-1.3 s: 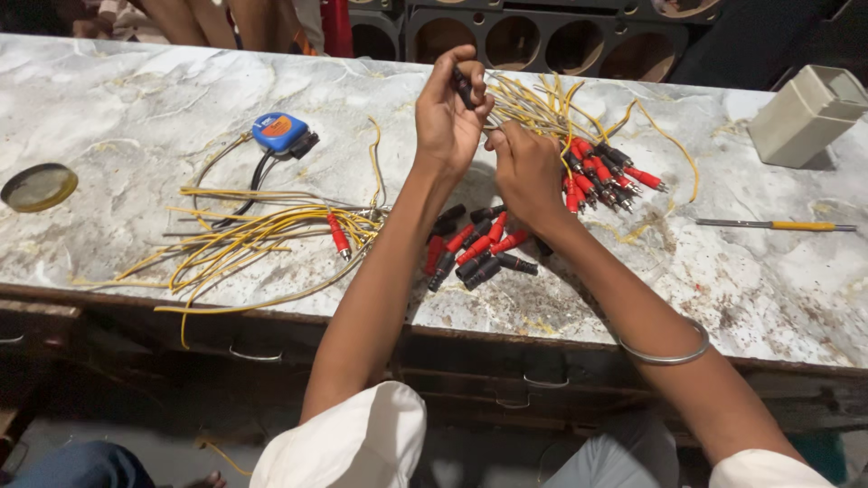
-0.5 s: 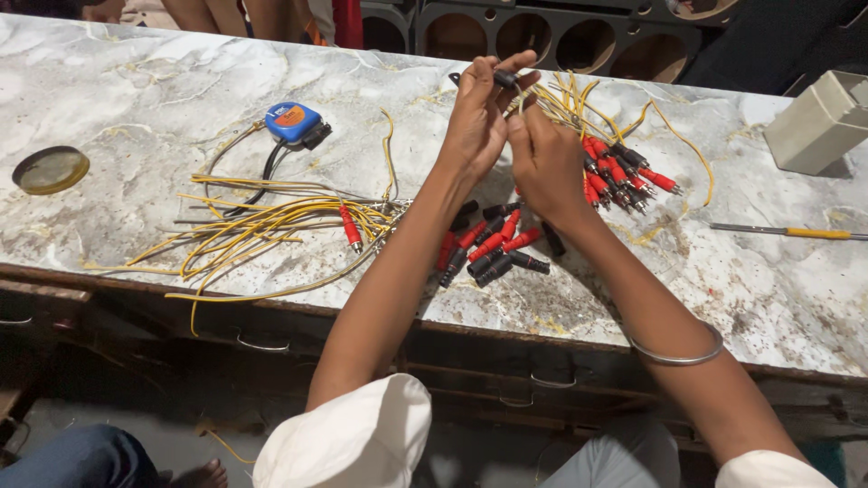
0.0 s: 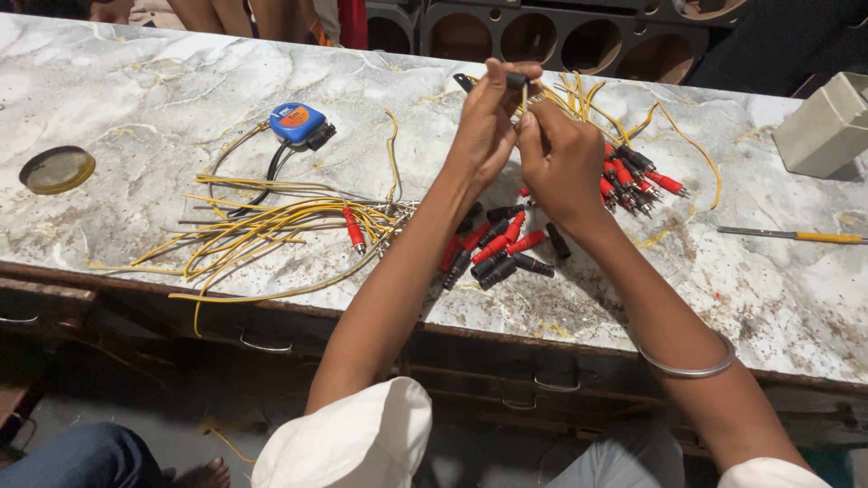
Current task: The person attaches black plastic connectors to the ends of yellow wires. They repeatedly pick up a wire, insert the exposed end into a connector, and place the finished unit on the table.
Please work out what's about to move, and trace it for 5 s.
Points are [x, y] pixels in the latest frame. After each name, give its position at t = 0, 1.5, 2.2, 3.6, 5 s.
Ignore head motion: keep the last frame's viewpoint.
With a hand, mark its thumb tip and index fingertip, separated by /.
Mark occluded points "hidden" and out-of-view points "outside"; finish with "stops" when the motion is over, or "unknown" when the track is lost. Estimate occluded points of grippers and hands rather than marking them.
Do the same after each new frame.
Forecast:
black plastic connector sleeve: [514, 80] [519, 74] [550, 85] [547, 66] [515, 82]
yellow wire with metal plug: [525, 106] [545, 96] [576, 87] [563, 93] [534, 108]
left hand: [489, 66]/[515, 74] [494, 65]/[512, 61] [524, 69]/[545, 71] [543, 72]/[553, 65] [489, 60]/[502, 50]
right hand: [525, 117]/[526, 127] [548, 107]/[555, 131] [583, 87]/[570, 99] [563, 99]/[554, 91] [537, 113]/[548, 100]

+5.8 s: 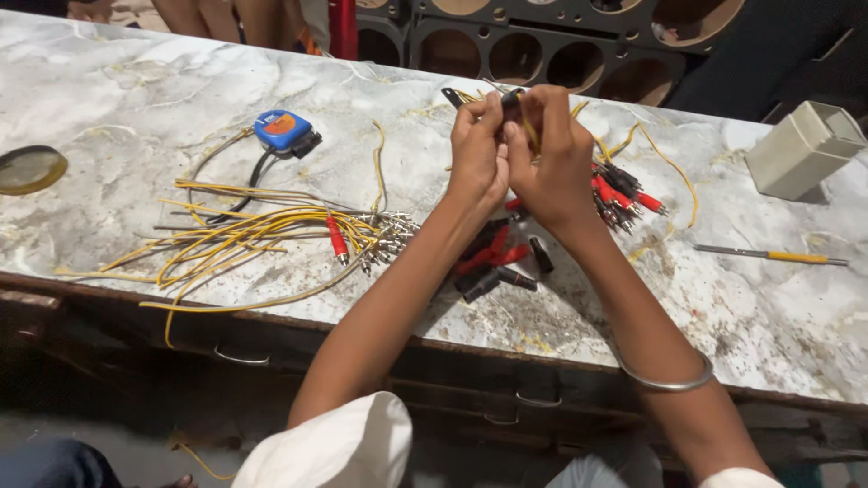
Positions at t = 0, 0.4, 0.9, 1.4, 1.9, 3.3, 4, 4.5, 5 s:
black plastic connector sleeve: [511, 102] [516, 100] [507, 95] [509, 102] [510, 117] [494, 114] [503, 121] [514, 117] [510, 114]
yellow wire with metal plug: [530, 131] [541, 116] [532, 101] [537, 113] [529, 132] [460, 83] [449, 81] [431, 78] [410, 92]
left hand: [488, 95]/[491, 103] [494, 92]/[494, 100] [487, 88]/[487, 92] [490, 89]/[479, 80] [498, 103]/[470, 85] [463, 83]/[492, 87] [451, 75]/[481, 81] [433, 71]/[465, 75] [458, 78]/[489, 96]
right hand: [519, 122]/[532, 102] [544, 117]/[543, 107] [546, 111]/[545, 96] [538, 138]/[528, 109] [522, 139]/[530, 85] [508, 128]/[513, 121] [521, 135]/[525, 127] [528, 128]/[532, 119] [523, 126]/[529, 114]

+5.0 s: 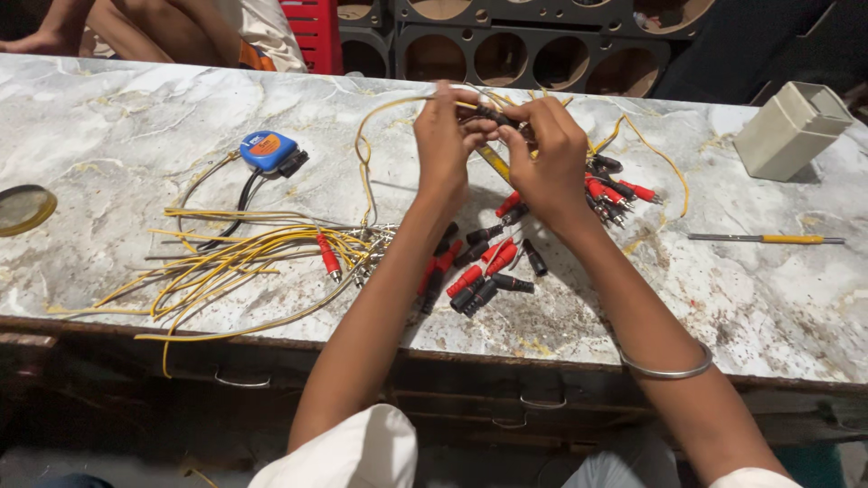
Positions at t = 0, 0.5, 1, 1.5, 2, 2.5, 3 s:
yellow wire with metal plug: [393, 103] [407, 106] [395, 116] [390, 120] [388, 121] [406, 140] [400, 123]
left hand: [441, 84]/[473, 100] [487, 104]/[491, 99] [477, 103]/[484, 97] [481, 108]/[493, 104] [474, 105]/[485, 103] [504, 107]/[504, 100] [492, 101]/[503, 104]

